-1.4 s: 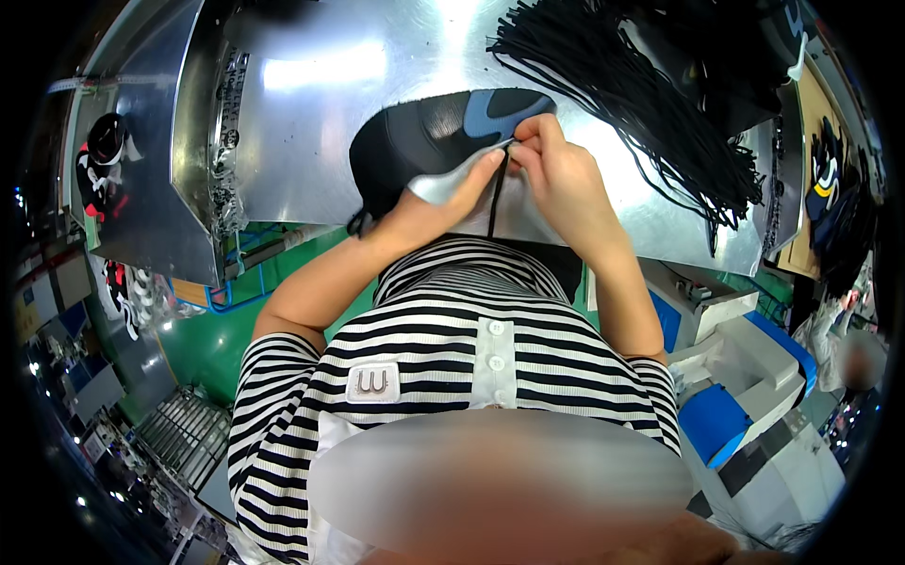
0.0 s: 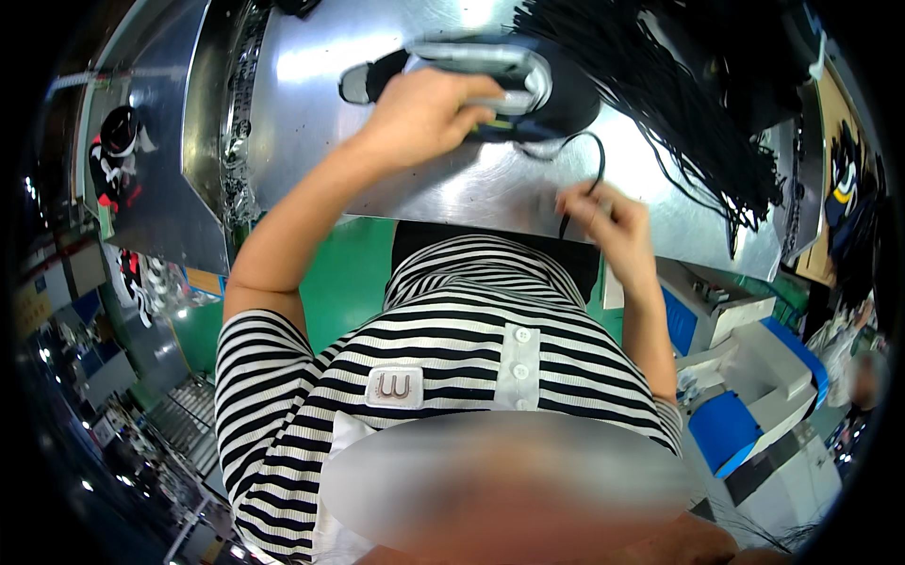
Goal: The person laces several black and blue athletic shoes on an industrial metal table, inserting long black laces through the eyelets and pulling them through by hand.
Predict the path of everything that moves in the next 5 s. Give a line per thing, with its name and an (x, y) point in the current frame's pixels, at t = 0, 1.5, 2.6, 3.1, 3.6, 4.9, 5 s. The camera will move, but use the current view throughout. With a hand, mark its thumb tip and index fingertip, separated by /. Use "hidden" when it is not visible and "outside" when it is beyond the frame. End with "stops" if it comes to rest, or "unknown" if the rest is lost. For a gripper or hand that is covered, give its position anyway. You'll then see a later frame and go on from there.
black and blue shoe upper: (488, 92) (503, 107) (485, 94) (488, 110) (509, 124) (524, 99) (516, 95)
black shoelace: (594, 153) (530, 110) (541, 186) (516, 195) (532, 193) (570, 99) (553, 108)
small lacing awl: hidden hidden (613, 111) (611, 118) (616, 120) (594, 119) (606, 109)
left hand: (484, 115)/(490, 96) (526, 113)/(506, 110) (487, 135)/(480, 100) (523, 135)/(508, 141) (513, 110)/(515, 101) (559, 100)/(565, 69) (503, 94)/(495, 61)
right hand: (567, 207)/(561, 201) (548, 146)/(550, 141) (570, 124)/(597, 106) (565, 125)/(595, 104) (586, 121)/(597, 118) (565, 115)/(564, 105) (571, 95)/(571, 87)

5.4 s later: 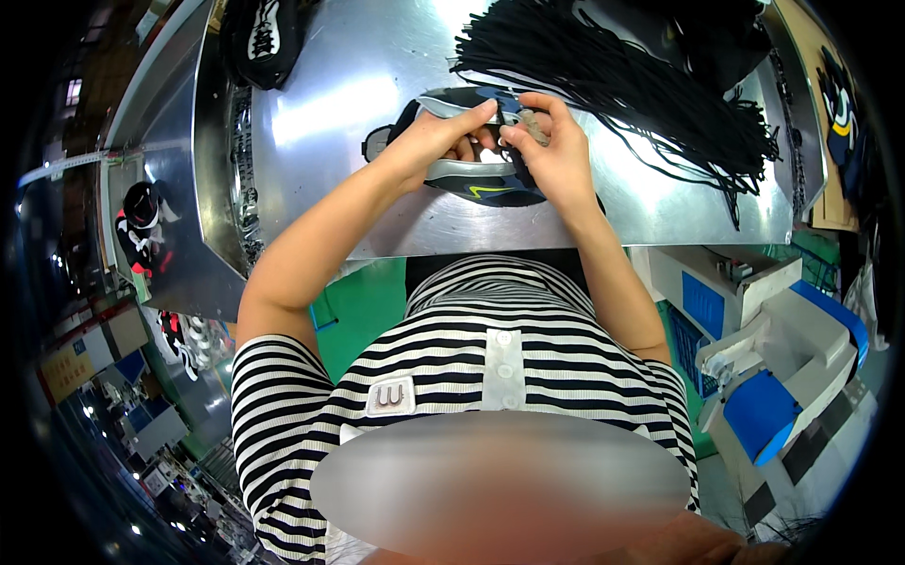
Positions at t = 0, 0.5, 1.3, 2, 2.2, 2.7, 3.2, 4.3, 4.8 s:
black and blue shoe upper: (467, 147) (469, 146) (461, 139) (460, 140) (470, 147) (469, 134) (476, 130) (473, 142) (474, 162)
black shoelace: (505, 144) (504, 153) (496, 158) (507, 164) (512, 156) (417, 105) (489, 135) (482, 159) (508, 151)
small lacing awl: (532, 126) (537, 148) hidden hidden (516, 102) (535, 76) (524, 164) (497, 159) (570, 98)
left hand: (497, 106)/(488, 135) (489, 137)/(477, 144) (469, 141)/(469, 164) (474, 133)/(473, 158) (495, 142)/(489, 137) (261, 127)/(274, 132) (474, 153)/(468, 132) (475, 184)/(478, 178) (471, 199)/(475, 180)
right hand: (506, 130)/(521, 100) (513, 144)/(523, 133) (503, 147)/(516, 145) (528, 126)/(539, 120) (511, 102)/(511, 98) (530, 81)/(532, 81) (507, 166)/(512, 153) (491, 168)/(481, 150) (519, 115)/(510, 90)

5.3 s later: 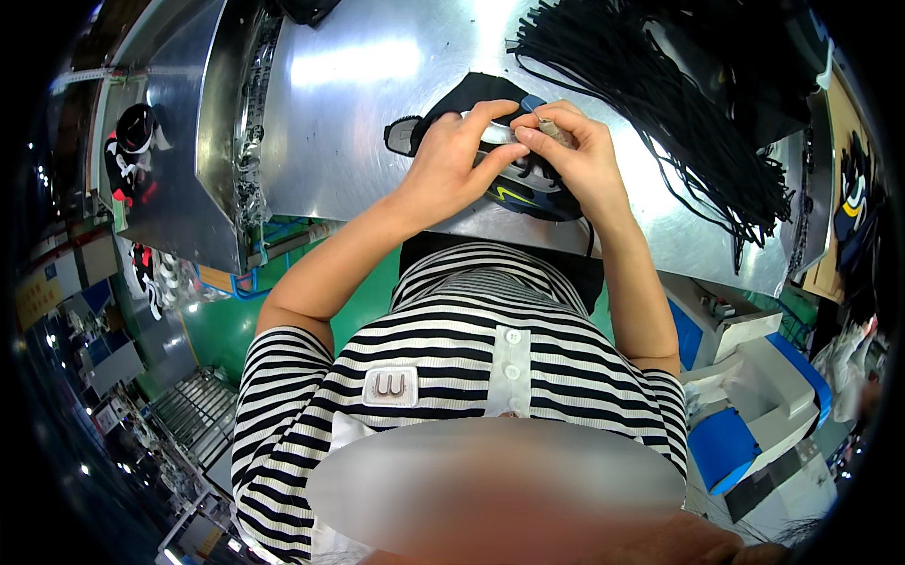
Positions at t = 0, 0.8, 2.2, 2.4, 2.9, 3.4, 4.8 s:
black and blue shoe upper: (492, 150) (502, 142) (523, 124) (517, 124) (524, 124) (530, 116) (517, 116)
black shoelace: (526, 164) (529, 157) (549, 128) (530, 124) (542, 117) (556, 115) (557, 119)
small lacing awl: (552, 131) (555, 152) (594, 148) (565, 133) (572, 138) (594, 175) (598, 135)
left hand: (514, 153)/(508, 110) (508, 146)/(518, 110) (514, 141)/(506, 79) (513, 136)/(512, 81) (520, 119)/(514, 69) (536, 150)/(543, 117) (545, 151)/(534, 129)
right hand: (521, 135)/(517, 127) (544, 156)/(553, 151) (572, 144)/(583, 135) (548, 134)/(561, 119) (563, 134)/(569, 128) (582, 167)/(594, 154) (569, 125)/(573, 114)

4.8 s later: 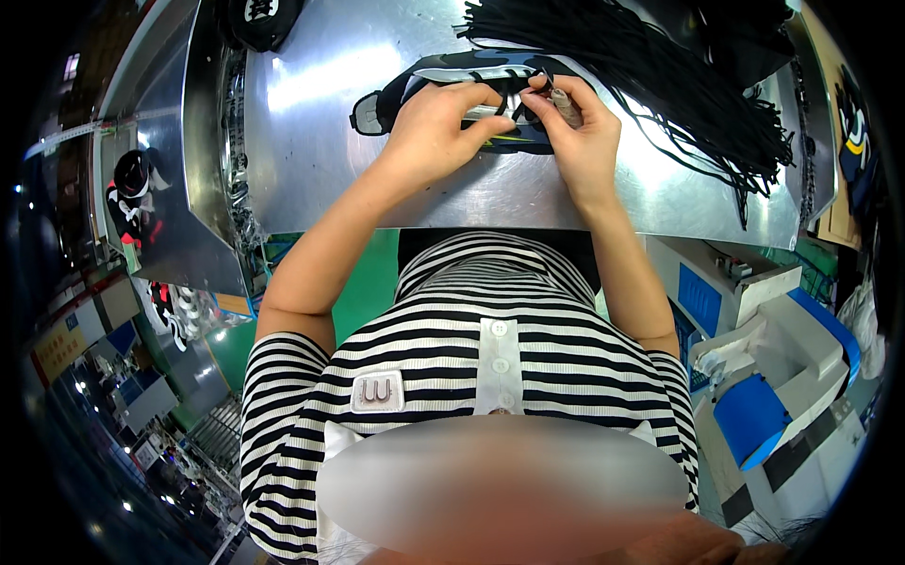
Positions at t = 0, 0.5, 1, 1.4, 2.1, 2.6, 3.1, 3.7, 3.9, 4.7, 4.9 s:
black and blue shoe upper: (474, 99) (484, 99) (497, 112) (485, 111) (498, 132) (483, 133) (486, 130) (483, 128) (487, 125) (497, 133) (495, 123)
black shoelace: (515, 93) (520, 96) (535, 115) (534, 148) (547, 114) (514, 134) (517, 138) (516, 137) (516, 138) (523, 134) (512, 113)
small lacing awl: (561, 102) (568, 146) (556, 157) (595, 126) (698, 46) (548, 94) (551, 95) (558, 133) (552, 127) (583, 112) (532, 129)
left hand: (508, 128)/(495, 108) (511, 128)/(491, 110) (519, 152)/(508, 137) (505, 157)/(500, 147) (504, 157)/(507, 142) (505, 120)/(485, 97) (507, 117)/(495, 100) (501, 123)/(490, 98) (500, 125)/(495, 102) (504, 137)/(513, 96) (503, 117)/(510, 86)
right hand: (528, 97)/(530, 85) (545, 137)/(559, 124) (529, 140)/(539, 142) (581, 134)/(573, 109) (630, 35)/(627, 19) (509, 104)/(511, 105) (519, 103)/(523, 98) (536, 131)/(542, 121) (532, 130)/(539, 123) (545, 111)/(548, 94) (528, 132)/(520, 118)

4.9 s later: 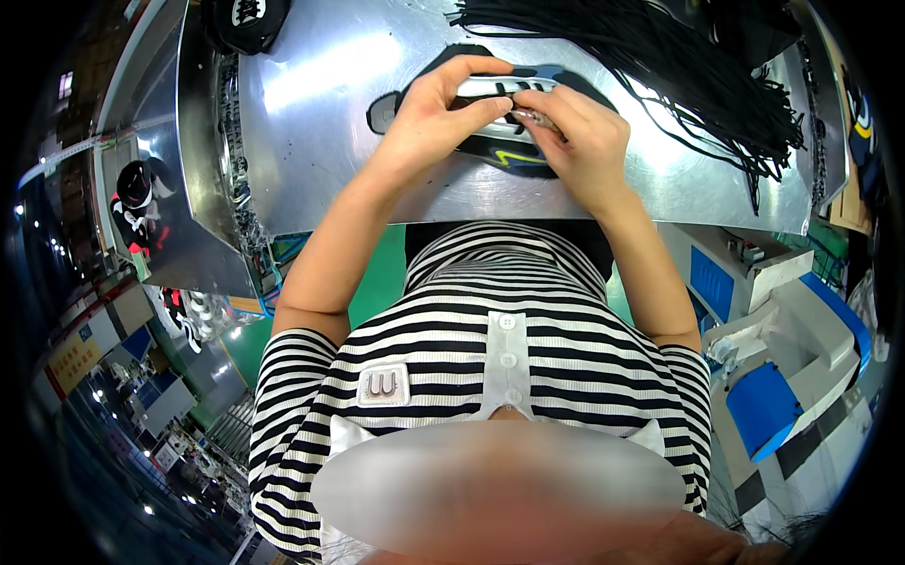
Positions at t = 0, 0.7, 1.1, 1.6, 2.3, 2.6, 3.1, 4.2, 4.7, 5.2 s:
black and blue shoe upper: (495, 113) (516, 92) (505, 92) (444, 112) (421, 115) (428, 118) (457, 142) (444, 150) (451, 134) (435, 137)
black shoelace: (512, 102) (516, 100) (521, 96) (465, 104) (461, 99) (468, 110) (489, 133) (469, 137) (481, 116) (464, 120)
small lacing awl: (533, 117) (530, 169) (551, 135) (522, 106) (503, 141) (524, 146) (549, 80) (528, 108) (577, 75) (554, 85)
left hand: (502, 106)/(509, 74) (505, 67)/(508, 51) (508, 108)/(497, 63) (460, 143)/(455, 114) (463, 136)/(456, 112) (483, 160)/(485, 135) (485, 173)/(480, 149) (463, 106)/(453, 111) (461, 124)/(469, 103) (429, 142)/(443, 108)
right hand: (529, 121)/(520, 106) (502, 172)/(501, 157) (517, 136)/(525, 126) (483, 99)/(484, 95) (499, 146)/(505, 148) (496, 140)/(501, 145) (525, 79)/(531, 71) (501, 114)/(506, 111) (541, 73)/(558, 65) (528, 90)/(538, 78)

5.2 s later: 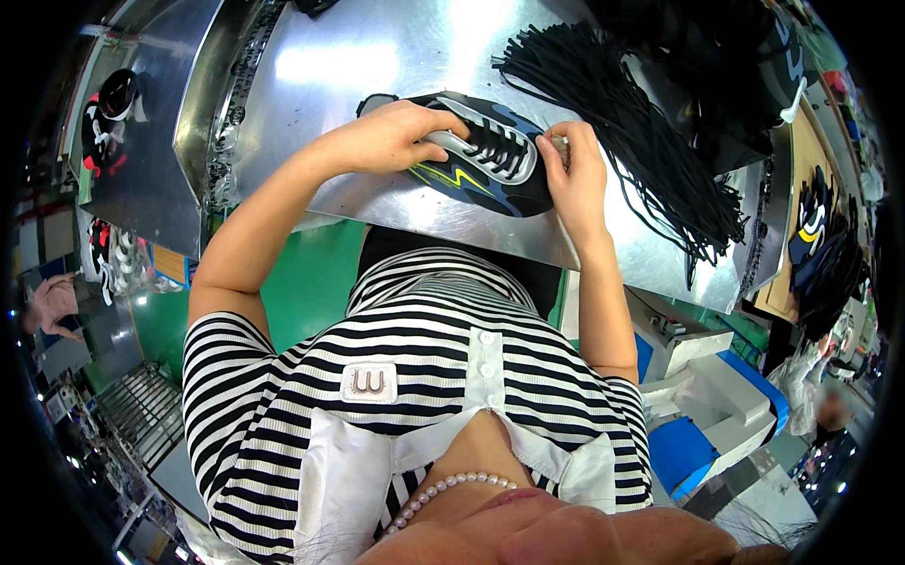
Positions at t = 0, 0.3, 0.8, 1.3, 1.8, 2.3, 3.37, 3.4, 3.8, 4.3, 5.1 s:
black and blue shoe upper: (474, 153) (477, 146) (487, 133) (491, 145) (512, 154) (349, 19) outside stops
black shoelace: (493, 148) (490, 131) (521, 120) (492, 154) (513, 145) hidden outside stops
small lacing awl: (560, 147) (502, 166) (529, 163) (594, 176) (620, 172) (576, 153) (800, 98) (800, 99) (784, 27) (700, 32) (574, 68)
stack of black and blue shoe uppers: (714, 49) (714, 49) (714, 49) (714, 49) (714, 49) (714, 49) outside outside outside outside outside
left hand: (442, 157)/(462, 133) (446, 157)/(481, 114) (460, 160)/(456, 137) (445, 134)/(475, 124) (442, 118)/(461, 101) (357, 42)/(362, 7) outside (745, 1)/(728, 2) outside outside outside
right hand: (538, 144)/(549, 136) (490, 167)/(493, 156) (508, 150)/(516, 153) (578, 163)/(576, 163) (591, 150)/(608, 168) (551, 143)/(555, 155) (786, 69)/(791, 100) (784, 68)/(791, 100) outside/(774, 22) outside (563, 67)/(562, 56)

